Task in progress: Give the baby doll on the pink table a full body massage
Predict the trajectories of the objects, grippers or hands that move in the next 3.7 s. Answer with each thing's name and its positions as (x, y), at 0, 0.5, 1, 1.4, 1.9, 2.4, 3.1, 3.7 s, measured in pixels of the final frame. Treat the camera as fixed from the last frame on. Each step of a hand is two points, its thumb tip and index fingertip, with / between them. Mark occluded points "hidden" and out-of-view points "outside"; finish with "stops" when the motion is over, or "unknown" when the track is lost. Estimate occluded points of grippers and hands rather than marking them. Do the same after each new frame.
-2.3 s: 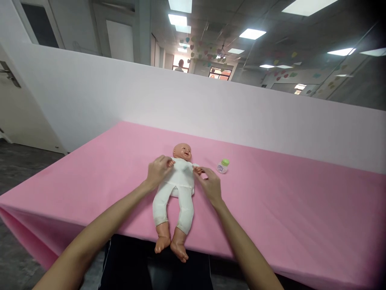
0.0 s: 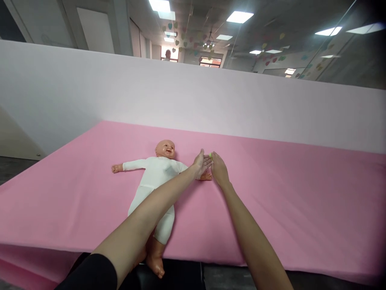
right hand: (212, 163)/(209, 153) (194, 160)/(198, 149) (161, 164)/(175, 147) (172, 158)/(181, 148) (171, 165)/(175, 158) (189, 172)/(193, 168) (170, 167)/(172, 160) (188, 163)/(189, 160)

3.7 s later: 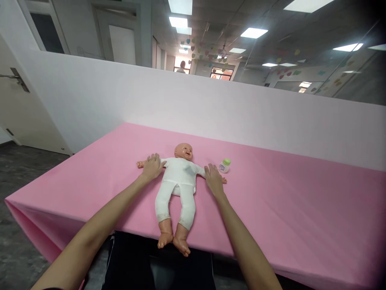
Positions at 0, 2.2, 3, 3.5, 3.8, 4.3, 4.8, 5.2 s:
left hand: (164, 162)/(160, 156) (147, 156)/(144, 154) (171, 143)/(167, 144) (173, 146)/(168, 147) (165, 147)/(162, 145) (156, 186)/(159, 186) (169, 143)/(167, 143) (171, 151)/(167, 152)
right hand: (206, 166)/(205, 164) (215, 172)/(222, 171) (201, 152)/(203, 151) (195, 156)/(197, 155) (203, 156)/(204, 155) (203, 193)/(197, 194) (202, 152)/(201, 152) (196, 158)/(197, 159)

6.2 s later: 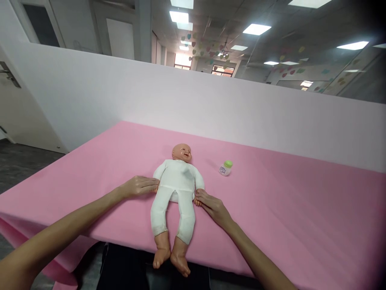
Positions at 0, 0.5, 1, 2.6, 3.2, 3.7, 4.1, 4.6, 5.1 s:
left hand: (152, 190)/(159, 190) (165, 145)/(164, 148) (168, 148)/(165, 151) (165, 151)/(161, 155) (161, 147)/(158, 146) (152, 189)/(160, 189) (155, 171)/(158, 167) (169, 143)/(167, 145) (170, 147)/(166, 148)
right hand: (201, 203)/(194, 199) (200, 156)/(199, 156) (196, 158)/(196, 160) (197, 160)/(197, 164) (206, 153)/(204, 156) (204, 200)/(196, 196) (205, 181)/(200, 179) (197, 146)/(198, 152) (196, 154)/(197, 159)

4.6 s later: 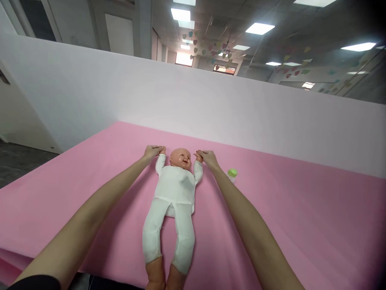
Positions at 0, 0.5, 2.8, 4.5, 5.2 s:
left hand: (166, 147)/(164, 149) (167, 151)/(163, 153) (137, 163)/(134, 155) (207, 163)/(223, 165) (175, 167)/(189, 159)
right hand: (197, 151)/(198, 157) (196, 160)/(197, 166) (233, 187)/(231, 189) (204, 172)/(204, 157) (182, 189)/(187, 169)

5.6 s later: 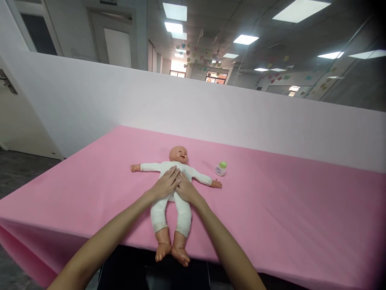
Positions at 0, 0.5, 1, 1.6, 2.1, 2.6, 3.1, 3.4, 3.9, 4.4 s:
left hand: (182, 180)/(183, 171) (175, 171)/(169, 163) (180, 181)/(182, 171) (171, 171)/(167, 164) (175, 181)/(176, 171) (176, 170)/(173, 162) (173, 181)/(174, 171) (176, 177)/(177, 168) (172, 171)/(168, 163) (176, 183)/(178, 172)
right hand: (173, 182)/(169, 169) (180, 174)/(185, 167) (175, 181)/(172, 169) (183, 174)/(187, 167) (174, 181)/(173, 170) (179, 171)/(181, 164) (179, 182)/(180, 171) (175, 176)/(173, 167) (182, 174)/(186, 167) (178, 183)/(177, 172)

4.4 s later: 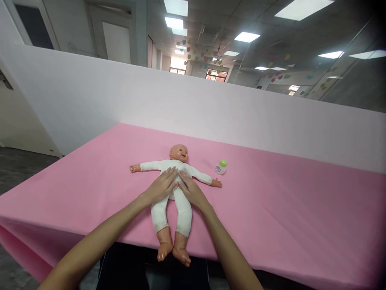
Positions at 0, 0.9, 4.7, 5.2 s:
baby doll in white outfit: (175, 184) (174, 184) (159, 191) (159, 191)
left hand: (177, 182)/(179, 171) (170, 173)/(166, 165) outside outside
right hand: (178, 182)/(177, 171) (185, 175)/(187, 167) outside/(33, 277) outside/(77, 266)

